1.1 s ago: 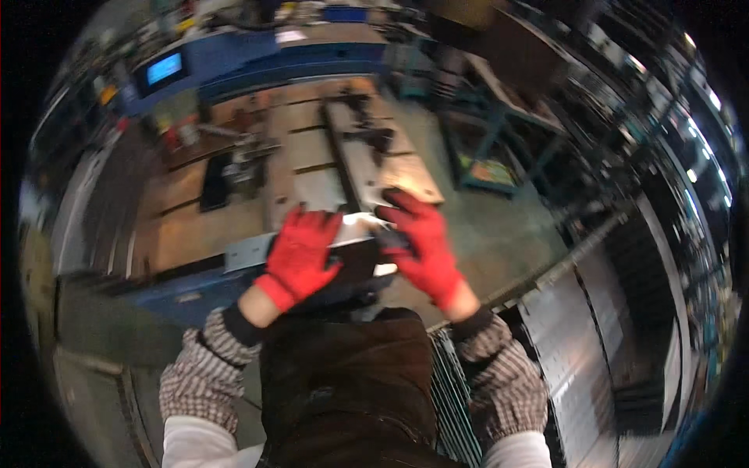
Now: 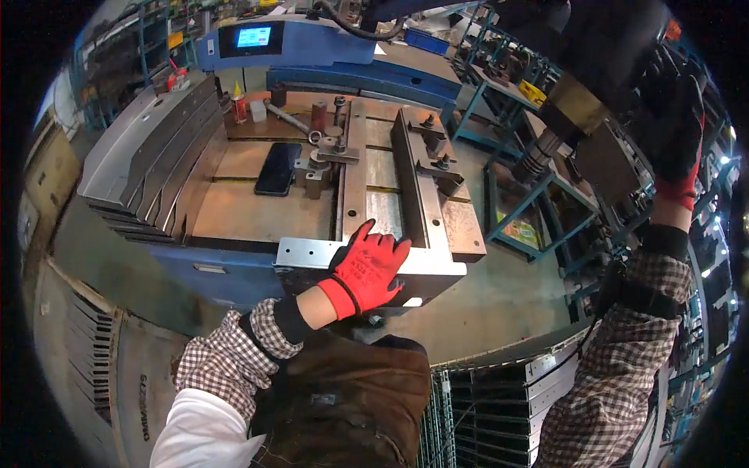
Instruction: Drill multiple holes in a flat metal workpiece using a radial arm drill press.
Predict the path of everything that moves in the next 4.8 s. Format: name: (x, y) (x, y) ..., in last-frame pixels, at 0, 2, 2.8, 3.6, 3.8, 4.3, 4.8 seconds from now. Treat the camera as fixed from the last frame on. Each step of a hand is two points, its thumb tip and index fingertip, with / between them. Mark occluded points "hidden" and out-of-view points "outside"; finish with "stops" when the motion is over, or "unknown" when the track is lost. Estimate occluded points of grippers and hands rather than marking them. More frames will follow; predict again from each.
black drill head with brass collar and handle: (599, 76) (513, 133) (504, 146) (505, 148) (502, 147) (500, 161) (497, 162)
right hand: (690, 110)/(668, 73) (585, 182)/(599, 137) (606, 198)/(585, 160) (575, 177)/(579, 144) (571, 181)/(578, 146) (581, 166)/(598, 125) (587, 170)/(599, 122)

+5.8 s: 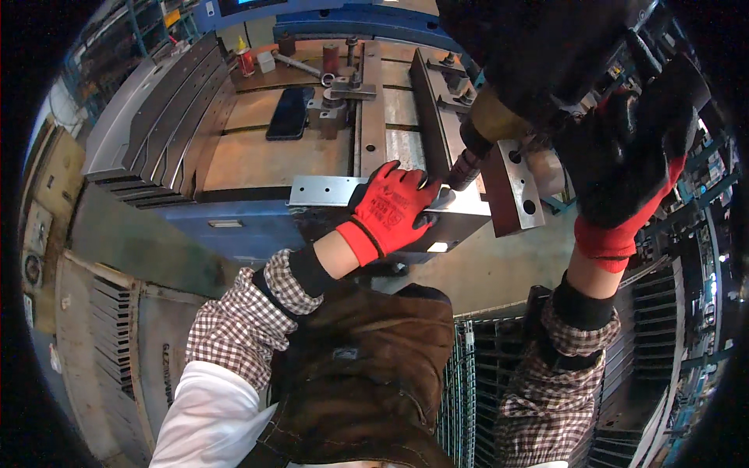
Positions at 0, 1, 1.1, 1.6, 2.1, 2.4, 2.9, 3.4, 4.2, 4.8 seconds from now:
flanged metal plate with holes: (386, 219) (390, 221) (394, 221) (415, 222) (396, 222) (384, 221) stops
black drill head with brass collar and handle: (529, 80) (533, 92) (533, 92) (533, 92) (533, 92) (533, 92) (533, 92) (533, 92) (535, 67) (550, 42)
right hand: (683, 137)/(657, 56) (476, 211)/(478, 195) (472, 209)/(481, 193) (464, 199)/(489, 185) (460, 205)/(485, 191) (473, 208)/(483, 197) (469, 210)/(476, 200) (551, 208)/(559, 193) (614, 131)/(626, 95) (616, 88)/(644, 40)

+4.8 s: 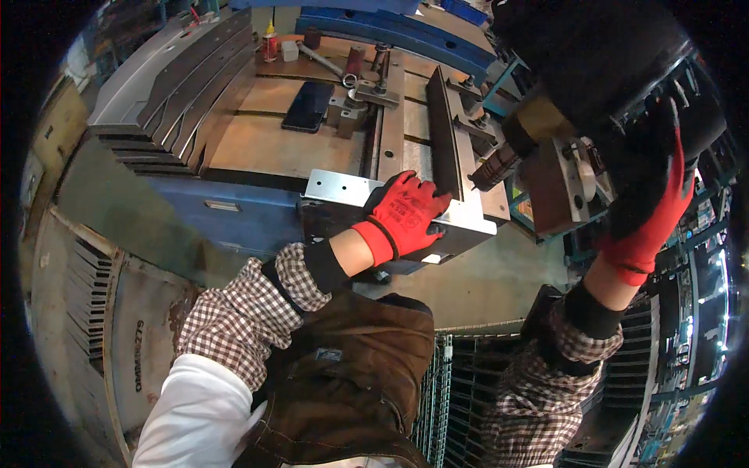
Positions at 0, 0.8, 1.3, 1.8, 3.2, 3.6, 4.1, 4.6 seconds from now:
black drill head with brass collar and handle: (579, 91) (553, 46) (447, 29) (433, 40) (409, 66) (393, 91) (400, 96) (395, 91)
left hand: (434, 233)/(446, 195) (436, 233)/(442, 200) (439, 229)/(444, 201) (441, 232)/(441, 207) (446, 225)/(446, 199) (435, 229)/(429, 205) stops
right hand: (625, 138)/(657, 102) (652, 63)/(646, 25) unknown

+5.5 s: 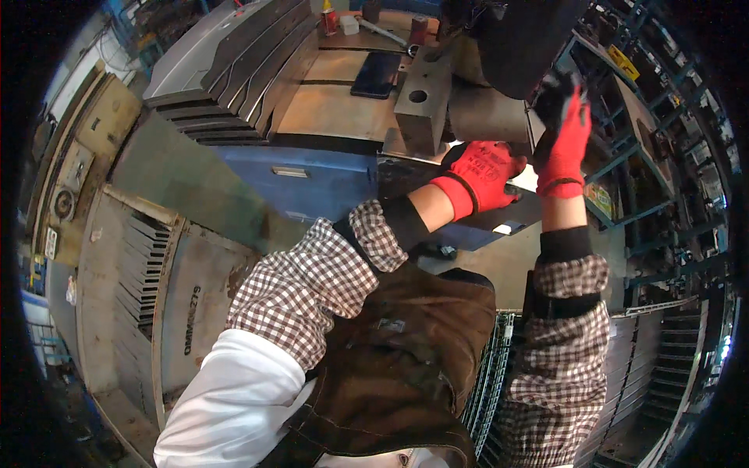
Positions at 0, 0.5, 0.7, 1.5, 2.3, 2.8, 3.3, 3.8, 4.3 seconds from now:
black drill head with brass collar and handle: (482, 41) (482, 41) (482, 41) (482, 41) (482, 41) (482, 41) (489, 29) (490, 29) (510, 0)
right hand: (567, 88)/(566, 74) (510, 110)/(511, 115) (508, 113)/(509, 116) stops

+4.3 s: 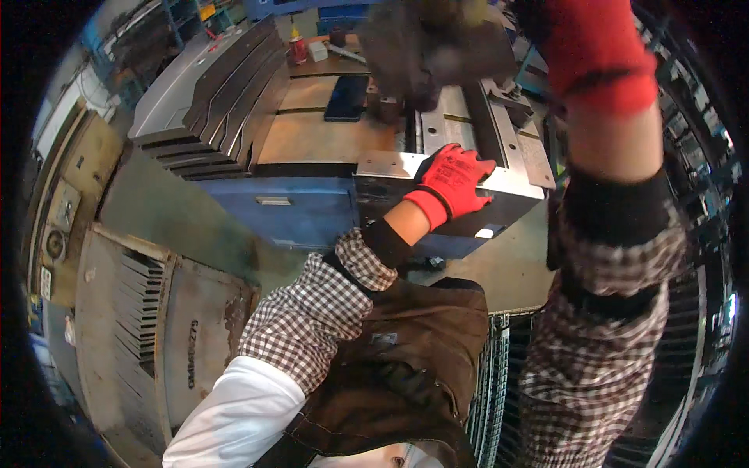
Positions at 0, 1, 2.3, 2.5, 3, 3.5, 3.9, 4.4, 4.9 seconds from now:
flanged metal plate with holes: (445, 202) (529, 209) (451, 198) (443, 200) stops
black drill head with brass collar and handle: (456, 14) outside outside outside outside outside outside (490, 8) (495, 6)
left hand: (489, 201)/(493, 167) (433, 217)/(428, 166) (477, 208)/(488, 154) (474, 202)/(479, 158) (482, 201)/(481, 161) (482, 203)/(482, 161) (481, 201)/(482, 159) (485, 209)/(494, 179) (483, 201)/(483, 160)

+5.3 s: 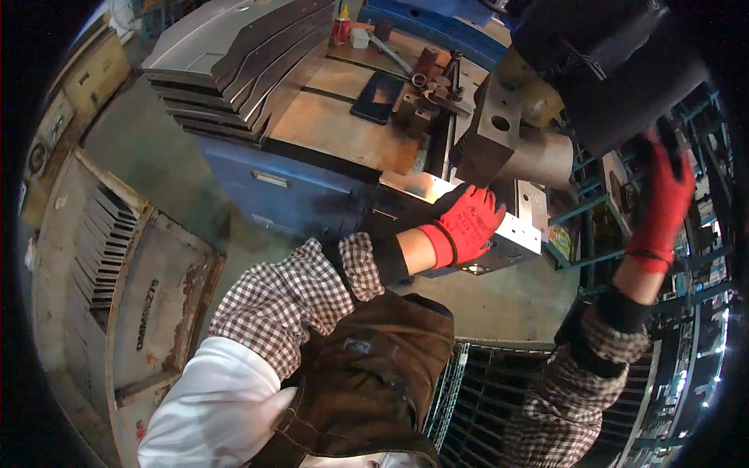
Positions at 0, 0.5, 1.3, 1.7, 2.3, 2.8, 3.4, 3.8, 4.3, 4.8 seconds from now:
black drill head with brass collar and handle: (562, 70) (562, 73) (541, 73) (530, 85) (520, 99) (522, 101) (513, 111) (500, 109) stops
left hand: (484, 244)/(496, 206) (486, 244)/(498, 204) (485, 241)/(495, 205) (485, 244)/(494, 213) (484, 243)/(499, 204) (485, 243)/(496, 205) (491, 244)/(502, 208) (481, 240)/(494, 203) (482, 242)/(491, 205) (483, 242)/(477, 214)
right hand: (650, 138)/(657, 127) (625, 34)/(624, 3) (621, 19)/outside (604, 24)/outside (587, 34)/(585, 17) (599, 51)/(592, 22) (587, 76)/(588, 40) (578, 78)/(584, 39) (580, 82)/(590, 40) (584, 90)/(598, 46)

